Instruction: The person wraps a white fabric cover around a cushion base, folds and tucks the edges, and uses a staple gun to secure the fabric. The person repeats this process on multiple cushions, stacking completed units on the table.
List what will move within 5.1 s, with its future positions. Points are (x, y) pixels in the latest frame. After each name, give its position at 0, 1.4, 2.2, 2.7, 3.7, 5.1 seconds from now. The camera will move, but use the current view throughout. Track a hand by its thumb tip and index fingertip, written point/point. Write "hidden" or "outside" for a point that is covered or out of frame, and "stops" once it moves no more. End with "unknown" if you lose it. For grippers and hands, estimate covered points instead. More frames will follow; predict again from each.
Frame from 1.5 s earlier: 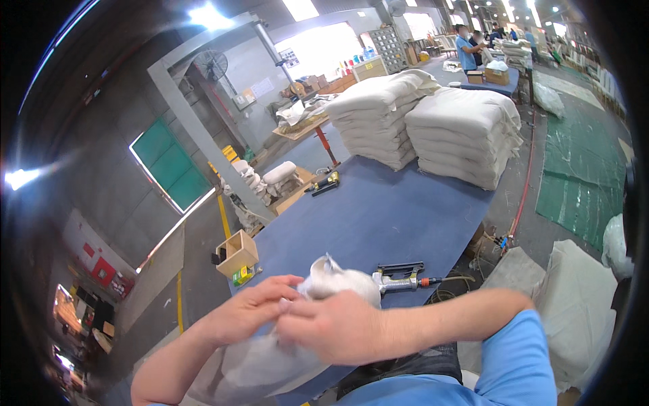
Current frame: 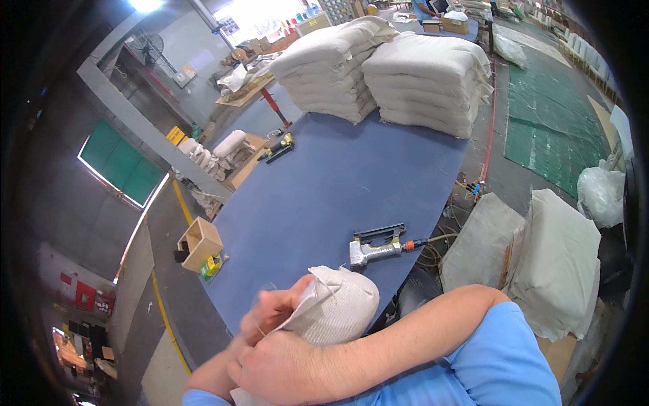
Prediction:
seat cushion with white fabric cover: (314, 335) (338, 340) (338, 362) (331, 352) (346, 356) (346, 358)
left hand: (274, 297)/(313, 309) (317, 331)/(330, 313) (338, 324)/(351, 320) (315, 347)/(320, 332) (322, 354)/(330, 340) (322, 353)/(327, 340)
right hand: (255, 381)/(261, 371) (427, 305)/(388, 233) (347, 313)/(332, 291) (343, 254)/(326, 271) (389, 336)/(395, 328) (393, 338)/(396, 326)

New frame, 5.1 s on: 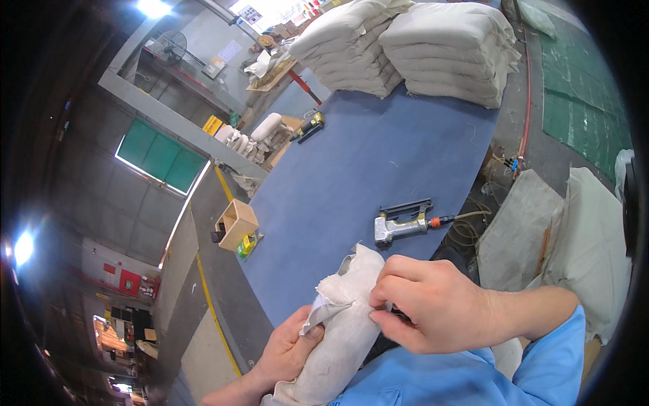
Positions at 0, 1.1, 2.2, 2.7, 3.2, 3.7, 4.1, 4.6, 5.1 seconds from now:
seat cushion with white fabric cover: (338, 333) (338, 334) (337, 331) (341, 330) (288, 327) (291, 275) (289, 276) (302, 297) (310, 305)
left hand: (320, 326)/(330, 314) (319, 326)/(331, 319) (320, 325)/(331, 319) (319, 327)/(331, 320) (288, 268)/(309, 269) (287, 280)/(308, 287) (280, 275)/(302, 283) (283, 274)/(305, 285) (291, 271)/(314, 283)
right hand: (381, 318)/(383, 305) (392, 308)/(390, 300) (389, 311)/(389, 305) (384, 256)/(371, 260) (297, 322)/(258, 223) (244, 379)/(203, 328) (286, 350)/(237, 297) (330, 236)/(309, 202) (343, 230)/(338, 198)

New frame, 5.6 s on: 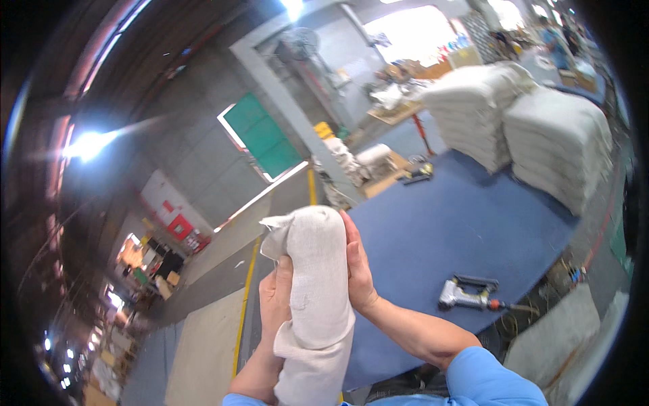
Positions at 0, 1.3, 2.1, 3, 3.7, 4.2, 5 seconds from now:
seat cushion with white fabric cover: (314, 299) (321, 295) (335, 286) (328, 287) (322, 291) (317, 290) (321, 285)
left hand: (283, 258)/(308, 267) (327, 300)/(317, 259) (355, 293)/(346, 248) (357, 299)/(344, 253) (361, 305)/(346, 255) (355, 304)/(338, 257) (359, 305)/(341, 257)
right hand: (354, 240)/(343, 213) (391, 354)/(377, 346) (422, 288)/(399, 314) (418, 291)/(376, 301) (382, 310)/(360, 299) (371, 299)/(351, 300) (389, 297)/(360, 302)

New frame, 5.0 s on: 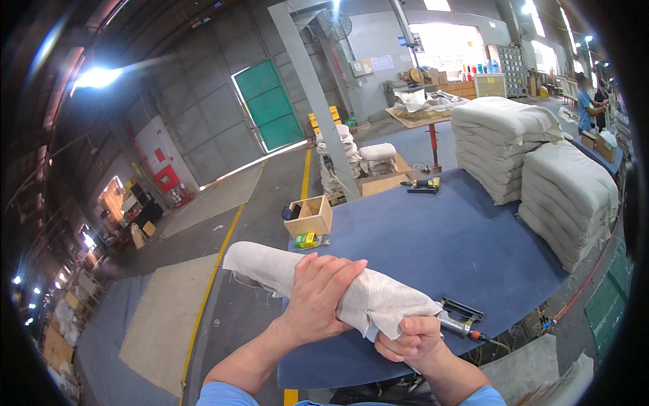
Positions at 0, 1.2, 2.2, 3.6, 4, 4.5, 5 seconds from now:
seat cushion with white fabric cover: (333, 289) (328, 293) (353, 345) (401, 341) (394, 342) (416, 340) (417, 332)
left hand: (364, 315)/(363, 263) (327, 299)/(287, 273) (387, 315)/(386, 317) (380, 330)/(385, 314) (361, 332)/(371, 323) (416, 340)/(408, 286) (413, 337)/(412, 285)
right hand: (407, 319)/(375, 317) (371, 274)/(358, 260) (379, 344)/(361, 331) (421, 358)/(428, 352) (396, 360)/(403, 356) (422, 364)/(422, 351) (383, 381)/(390, 366)

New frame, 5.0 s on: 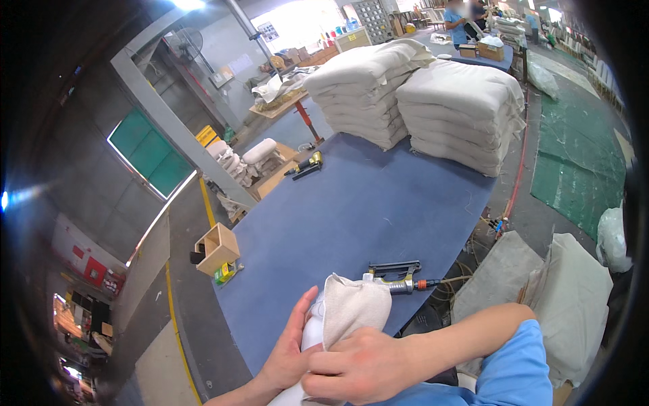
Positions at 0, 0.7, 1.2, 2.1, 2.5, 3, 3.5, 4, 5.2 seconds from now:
seat cushion with white fabric cover: (335, 337) (301, 338) (297, 338) (302, 337) (303, 326) (322, 356) (313, 348) (305, 342) (319, 348)
left hand: (334, 343)/(311, 287) (247, 312)/(275, 320) (302, 343)/(280, 345) (284, 319)/(296, 311) (286, 327)/(298, 321) (313, 319)/(316, 338) (303, 311)/(309, 317) (296, 313)/(298, 325) (314, 322)/(330, 327)
right hand: (324, 399)/(321, 384) (269, 370)/(262, 360) (275, 380)/(268, 369) (368, 299)/(356, 234) (282, 401)/(231, 342) (324, 307)/(312, 288) (302, 295)/(312, 285) (344, 260)/(327, 279) (304, 388)/(276, 327)

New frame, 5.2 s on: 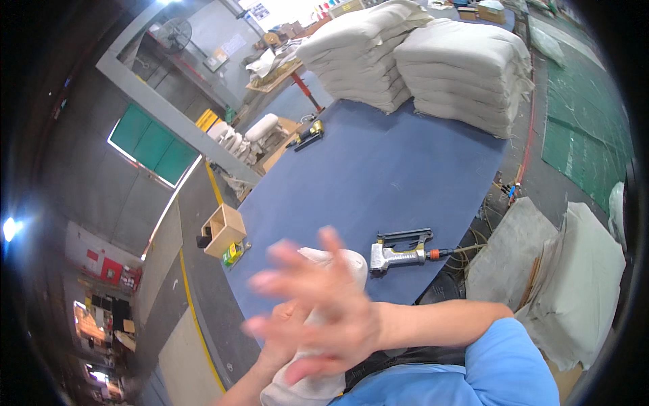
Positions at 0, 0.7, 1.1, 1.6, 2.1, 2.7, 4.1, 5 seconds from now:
seat cushion with white fabric cover: (316, 330) (276, 326) (296, 325) (298, 319) (297, 322) (292, 328) (290, 335) (304, 336)
silver pneumatic staple gun: (400, 251) (400, 251) (400, 251) (400, 251) (400, 251) (403, 252) (350, 285) (409, 237)
left hand: (315, 299)/(334, 304) (308, 293)/(308, 303) (330, 295)/(330, 304) (331, 299)/(331, 307) (334, 296)/(333, 306) (335, 292)/(335, 303) (338, 284)/(339, 291) (271, 386)/(262, 393)
right hand: (293, 378)/(255, 312) (323, 266)/(299, 278) (353, 258)/(341, 264) (360, 253)/(356, 249) (340, 286)/(358, 274) (404, 270)/(404, 259) (361, 298)/(344, 279) (343, 248)/(346, 255)

